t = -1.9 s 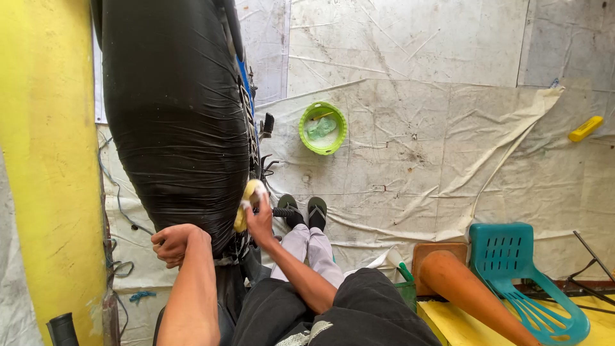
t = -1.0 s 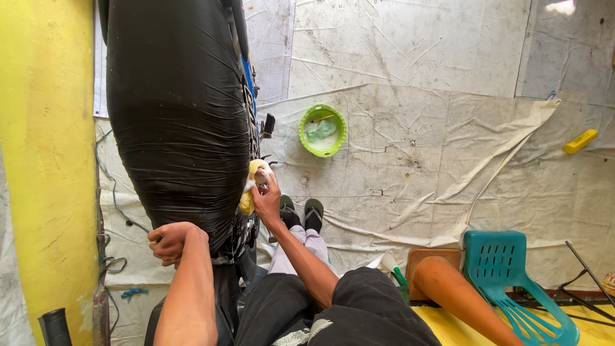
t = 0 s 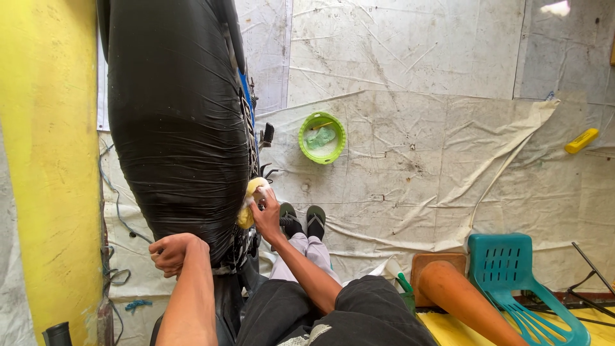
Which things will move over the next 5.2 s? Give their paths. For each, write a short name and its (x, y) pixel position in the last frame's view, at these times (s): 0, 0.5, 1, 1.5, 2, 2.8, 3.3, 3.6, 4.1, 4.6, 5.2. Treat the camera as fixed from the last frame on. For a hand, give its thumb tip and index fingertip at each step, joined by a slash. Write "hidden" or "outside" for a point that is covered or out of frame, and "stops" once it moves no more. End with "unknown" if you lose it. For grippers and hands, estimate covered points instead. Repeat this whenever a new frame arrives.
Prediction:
soapy yellow sponge: (252, 201) (263, 192) (265, 150) (263, 198) (259, 221) (257, 233) (255, 248) (257, 250) (264, 219) (271, 186) (269, 155)
left hand: (149, 254)/(167, 248) (154, 254)/(170, 247) (153, 256)/(167, 249) (156, 256)/(168, 250) (157, 256)/(166, 252) (155, 259)/(165, 255) (161, 258)/(171, 254) (163, 258)/(173, 255) (160, 260)/(169, 259) stops
right hand: (250, 199)/(255, 188) (266, 187)/(269, 178) (265, 155)/(269, 144) (265, 198)/(261, 198) (262, 207)/(262, 213) (258, 220)/(256, 224) (256, 231)/(250, 236) (260, 232)/(254, 236) (269, 206)/(263, 208) (277, 175)/(268, 178) (274, 143)/(264, 143)

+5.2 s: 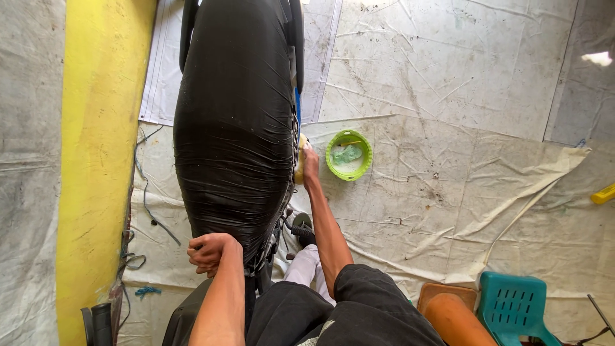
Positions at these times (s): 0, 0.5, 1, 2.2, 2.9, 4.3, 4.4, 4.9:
soapy yellow sponge: (301, 159) (305, 123) (305, 134) (311, 50) (311, 69) (306, 63) (306, 61) (307, 75)
right hand: (307, 148)/(297, 147) (311, 112)/(300, 118) (302, 102)/(294, 108) (309, 54)/(310, 33) (305, 80)/(302, 62) (302, 87)/(293, 62) (303, 79)/(294, 59) (306, 92)/(300, 77)

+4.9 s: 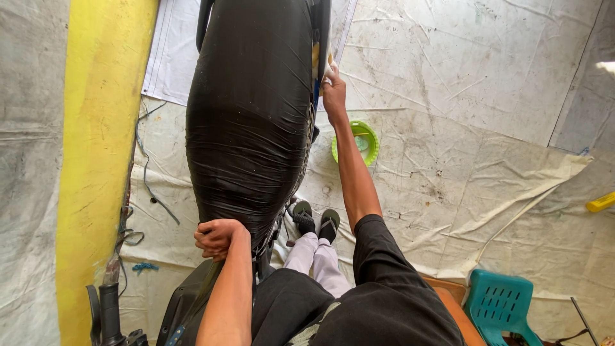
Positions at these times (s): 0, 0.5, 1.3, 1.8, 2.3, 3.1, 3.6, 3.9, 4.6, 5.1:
soapy yellow sponge: (326, 65) (326, 70) (326, 80) (323, 80) (319, 85) (331, 74) (323, 75) (328, 79) (333, 62) (325, 82)
left hand: (199, 232)/(206, 231) (198, 234)/(206, 232) (198, 232)/(206, 230) (197, 231)/(205, 230) (196, 236)/(205, 234) (193, 236)/(198, 236) stops
right hand: (323, 84)/(319, 67) (321, 92)/(316, 82) (314, 103)/(315, 90) (311, 104)/(315, 81) (308, 108)/(314, 85) (317, 101)/(324, 81) (314, 92)/(308, 87) (320, 94)/(322, 77) (318, 87)/(319, 71) (316, 91)/(322, 77)

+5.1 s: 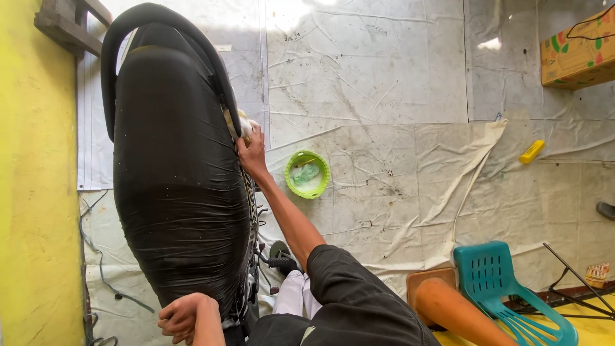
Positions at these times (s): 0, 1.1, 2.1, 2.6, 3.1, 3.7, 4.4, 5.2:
soapy yellow sponge: (245, 128) (249, 151) (243, 153) (248, 156) (251, 187) (254, 184) (253, 195) (253, 220)
left hand: (159, 323)/(171, 317) (156, 319)/(168, 313) (153, 320)/(168, 311) (157, 316)/(170, 310) (160, 310)/(172, 305) (161, 308)/(171, 303) (160, 306)/(170, 302) (155, 310)/(166, 307)
right hand: (240, 138)/(241, 125) (241, 168)/(240, 152) (243, 167)/(245, 150) (246, 177)/(247, 160) (250, 203)/(248, 185) (253, 201)/(251, 185) (253, 207)/(251, 193) (252, 219)/(250, 209)

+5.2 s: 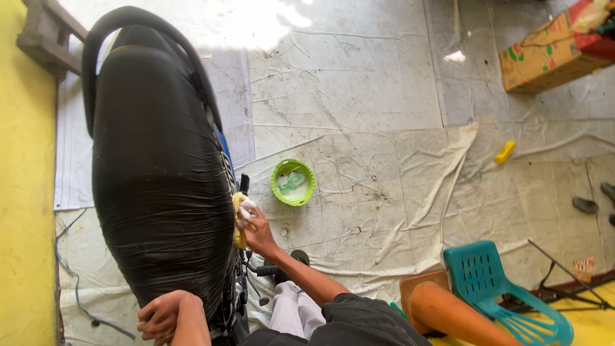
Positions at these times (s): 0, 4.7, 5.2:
soapy yellow sponge: (241, 217) (229, 117) (232, 120)
right hand: (241, 217)/(238, 207) (234, 121)/(229, 130) (236, 126)/(231, 138)

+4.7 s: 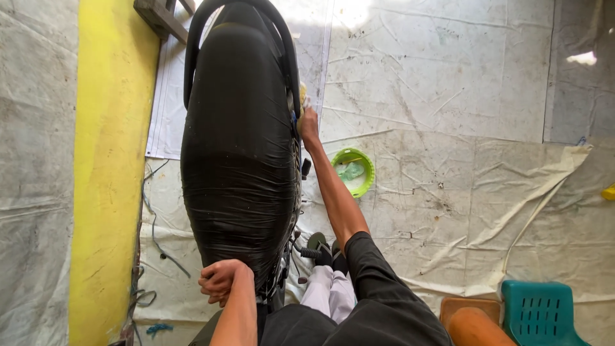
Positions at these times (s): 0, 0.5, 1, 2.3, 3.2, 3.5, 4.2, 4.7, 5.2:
soapy yellow sponge: (303, 100) (305, 103) (302, 110) (302, 90) (300, 104) (298, 110) (300, 122) (297, 132) (301, 144)
right hand: (307, 105)/(300, 113) (308, 110)/(300, 121) (303, 109)/(294, 122) (312, 92)/(298, 83) (313, 107)/(306, 94) (308, 115)/(304, 101) (302, 130)/(295, 127) (298, 141)/(297, 131) (303, 156)/(300, 147)

